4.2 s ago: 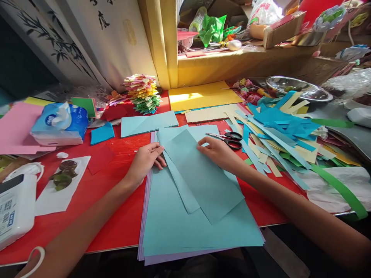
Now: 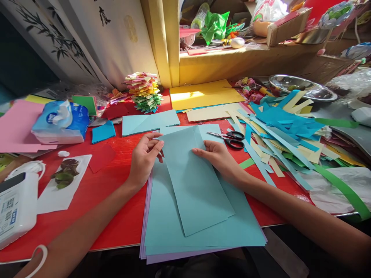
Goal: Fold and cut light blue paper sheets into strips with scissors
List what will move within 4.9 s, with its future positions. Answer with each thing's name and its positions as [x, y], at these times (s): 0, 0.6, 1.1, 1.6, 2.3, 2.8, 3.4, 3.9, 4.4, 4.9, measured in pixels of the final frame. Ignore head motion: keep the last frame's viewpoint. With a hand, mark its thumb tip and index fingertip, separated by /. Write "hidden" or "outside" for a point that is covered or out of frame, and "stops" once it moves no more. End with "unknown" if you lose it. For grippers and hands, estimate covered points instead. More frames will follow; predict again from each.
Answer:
light blue paper sheets: [194, 178] [191, 159] [185, 151] [185, 151] [186, 152] [183, 149] stops
left hand: [165, 143]/[163, 136] [178, 152]/[177, 144] [175, 147]/[176, 144] [175, 149]/[176, 144] [175, 150]/[176, 144] [171, 146]/[173, 144] [174, 149]/[173, 148] [175, 150]/[175, 147] stops
right hand: [192, 150]/[196, 153] [199, 143]/[195, 145] [194, 148]/[196, 152] [194, 147]/[196, 154] [194, 146]/[198, 154] [196, 145]/[197, 154] stops

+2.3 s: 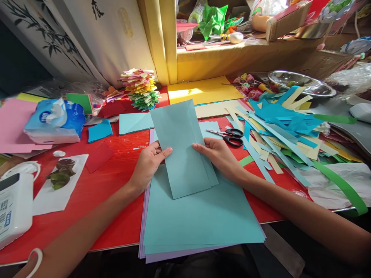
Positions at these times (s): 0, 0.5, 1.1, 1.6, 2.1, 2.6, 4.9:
left hand: [173, 148]/[174, 142] [169, 145]/[171, 142] [172, 147]/[172, 146] [173, 148]/[173, 145] [172, 147]/[173, 142] [173, 149]/[174, 143] [171, 149]/[165, 154]

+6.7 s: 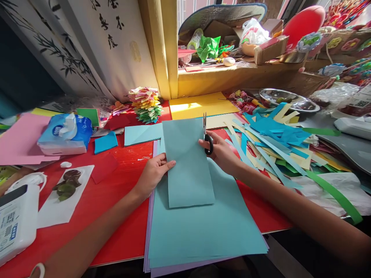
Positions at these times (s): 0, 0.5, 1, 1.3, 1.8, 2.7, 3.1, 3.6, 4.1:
light blue paper sheets: [187, 163] [192, 170] [192, 170] [192, 171] [191, 172] [153, 126] [134, 117] [139, 121] [139, 123]
black-handled scissors: [206, 137] [209, 143] [209, 142] [208, 143] [208, 143] [210, 152] [202, 162] stops
left hand: [177, 160]/[177, 157] [175, 159]/[165, 140] [174, 159]/[169, 143] [174, 158]/[170, 143] [172, 157]/[169, 144] [155, 144]/[155, 144] [142, 140]/[141, 140] [146, 142]/[147, 140] [145, 142]/[145, 144]
right hand: [201, 141]/[200, 133] [201, 150]/[201, 136] [201, 150]/[200, 140] [200, 151]/[199, 142] [200, 152]/[199, 142] [201, 155]/[199, 157] [193, 170]/[193, 173] stops

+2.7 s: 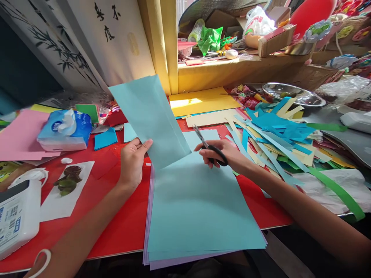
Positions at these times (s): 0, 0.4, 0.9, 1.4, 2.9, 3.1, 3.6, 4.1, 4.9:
light blue paper sheets: [151, 122] [131, 112] [137, 116] [137, 118] [143, 115] [144, 115] [150, 119] [154, 121] [158, 122]
black-handled scissors: [209, 148] [201, 158] [202, 160] [202, 161] [201, 161] [200, 160] [200, 160] stops
left hand: [153, 140]/[154, 140] [140, 136]/[139, 136] [144, 138]/[145, 136] [143, 138]/[144, 140] [151, 140]/[149, 144] [151, 141]/[150, 145] [155, 143]/[152, 150] [158, 145]/[157, 149] [162, 147]/[157, 156]
right hand: [200, 151]/[198, 153] [192, 166]/[192, 169] [192, 165]/[190, 169] [192, 167]/[190, 169] [192, 168]/[198, 173] [192, 167]/[198, 173] [192, 166]/[200, 173] [191, 167]/[200, 172] [191, 164]/[205, 173]

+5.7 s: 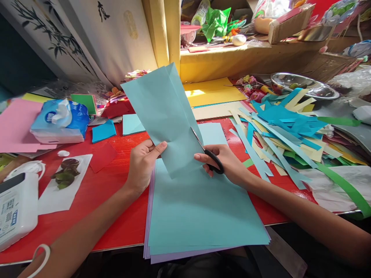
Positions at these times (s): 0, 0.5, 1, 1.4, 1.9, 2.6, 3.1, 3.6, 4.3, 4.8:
light blue paper sheets: [166, 120] [167, 122] [173, 124] [178, 130] [166, 125] [196, 157] [183, 154] [170, 140] [178, 144] [179, 146]
black-handled scissors: [206, 151] [207, 151] [208, 150] [210, 148] [216, 146] [228, 131] [227, 133] [208, 155] stops
left hand: [167, 142]/[165, 148] [169, 143]/[169, 146] [173, 147]/[173, 151] [176, 150]/[175, 154] [165, 140]/[165, 144] [187, 165]/[187, 160] [179, 154]/[176, 158] [170, 144]/[168, 149] [177, 151]/[173, 157] [180, 152]/[180, 154]
right hand: [195, 157]/[208, 166] [196, 157]/[211, 164] [197, 155]/[213, 161] [198, 153]/[218, 159] [205, 144]/[212, 158] [212, 139]/[212, 131] [212, 137]/[212, 131] [198, 163]/[210, 171] [196, 159]/[211, 167] [197, 160]/[210, 166]

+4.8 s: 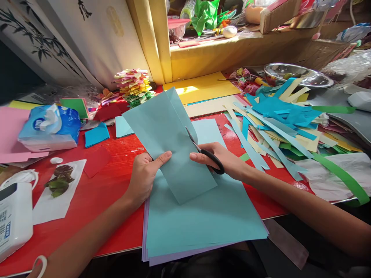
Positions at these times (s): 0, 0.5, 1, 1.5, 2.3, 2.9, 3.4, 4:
light blue paper sheets: [172, 146] [171, 146] [173, 149] [178, 154] [187, 164] [189, 167] [194, 173] [134, 135]
black-handled scissors: [202, 151] [200, 151] [201, 151] [203, 150] [206, 148] [209, 146] [212, 142] [197, 149]
left hand: [173, 152]/[173, 154] [172, 153]/[171, 159] [173, 155]/[160, 171] [177, 159]/[168, 173] [185, 166]/[186, 163] [190, 169]/[190, 166] [193, 174]/[192, 172] [138, 140]/[134, 139]
right hand: [189, 159]/[205, 164] [189, 160]/[207, 163] [189, 159]/[206, 163] [189, 157]/[209, 161] [193, 152]/[213, 157] [194, 148]/[216, 153] [198, 142]/[217, 152] [193, 163]/[192, 141]

